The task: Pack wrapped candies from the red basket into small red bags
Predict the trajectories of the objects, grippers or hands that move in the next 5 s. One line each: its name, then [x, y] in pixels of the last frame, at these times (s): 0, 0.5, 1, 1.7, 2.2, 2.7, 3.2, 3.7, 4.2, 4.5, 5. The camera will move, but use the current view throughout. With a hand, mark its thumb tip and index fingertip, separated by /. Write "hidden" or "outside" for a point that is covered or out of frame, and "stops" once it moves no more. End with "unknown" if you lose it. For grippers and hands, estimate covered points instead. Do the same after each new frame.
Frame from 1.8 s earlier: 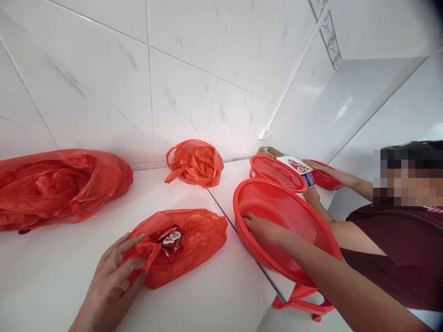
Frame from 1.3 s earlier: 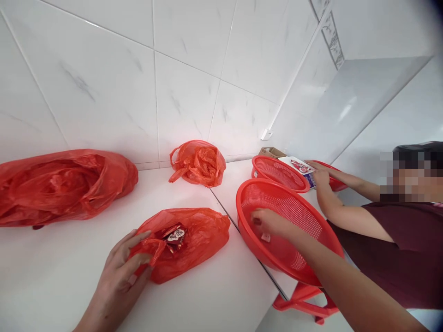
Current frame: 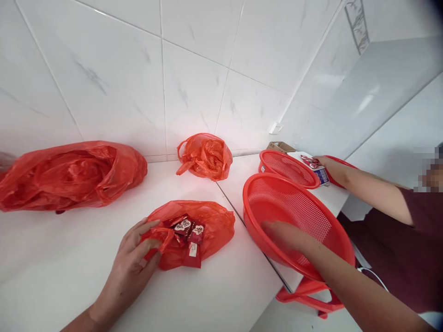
small red plastic bag with candies: [192, 233] [192, 233] [195, 233] [191, 232] [190, 233] [188, 233] [182, 236] [189, 232] [168, 223] [155, 216] [151, 233]
left hand: [157, 247]/[160, 249] [157, 248]/[160, 249] [157, 245]/[164, 244] [155, 250]/[162, 251] [145, 261]/[159, 260] [147, 265]/[161, 266] [147, 262]/[160, 261] [162, 255]/[153, 262] [66, 168]/[59, 180] [9, 104]/[6, 118] [56, 292]/[14, 243]

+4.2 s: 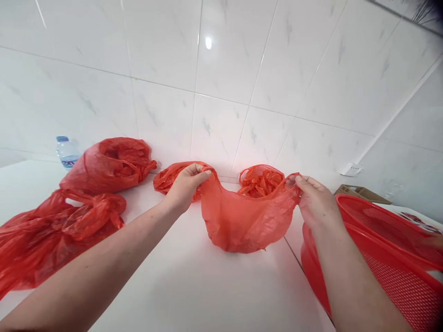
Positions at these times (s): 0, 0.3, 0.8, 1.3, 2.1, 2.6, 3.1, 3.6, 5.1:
small red plastic bag with candies: [246, 219] [244, 209] [226, 227] [231, 229] [241, 234] [238, 242] [248, 253] [250, 257] [250, 248]
left hand: [212, 171]/[205, 176] [222, 146]/[215, 150] [182, 236]/[173, 203] [225, 219]/[223, 208] [227, 215]/[230, 214] [229, 212]/[234, 210] unknown
right hand: [295, 177]/[292, 180] [307, 170]/[304, 173] [299, 223]/[290, 213] [246, 215]/[249, 204] [274, 214]/[266, 215] [251, 219]/[245, 210] [250, 219]/[252, 225] [250, 224]/[246, 215] [255, 225]/[252, 213]

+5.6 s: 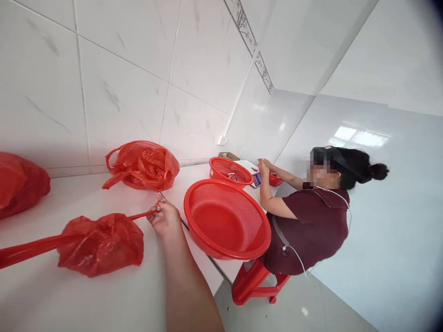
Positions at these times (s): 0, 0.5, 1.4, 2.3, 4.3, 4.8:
small red plastic bag with candies: [102, 244] [99, 247] [99, 254] [99, 254] hidden hidden
right hand: [156, 204]/[158, 197] [159, 199]/[157, 203] [130, 214]/[136, 211] [124, 220]/[128, 210] [111, 237]/[116, 236] [112, 232]/[112, 233]

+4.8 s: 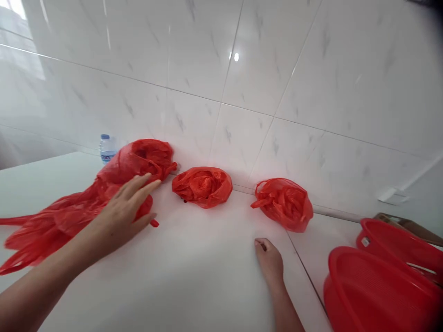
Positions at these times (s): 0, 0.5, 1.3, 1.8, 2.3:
crumpled red plastic bag: hidden hidden [277, 192] [267, 164] [248, 182]
empty small red plastic bag: hidden hidden [292, 215] [295, 209] [273, 224]
left hand: [155, 213]/[161, 186] [276, 219]/[275, 222] [285, 192]/[285, 196] [256, 160]/[254, 163] [257, 193]/[254, 188]
right hand: [258, 242]/[255, 242] [268, 229]/[268, 232] [288, 217]/[286, 220] [287, 219]/[286, 221] [282, 232]/[281, 227]

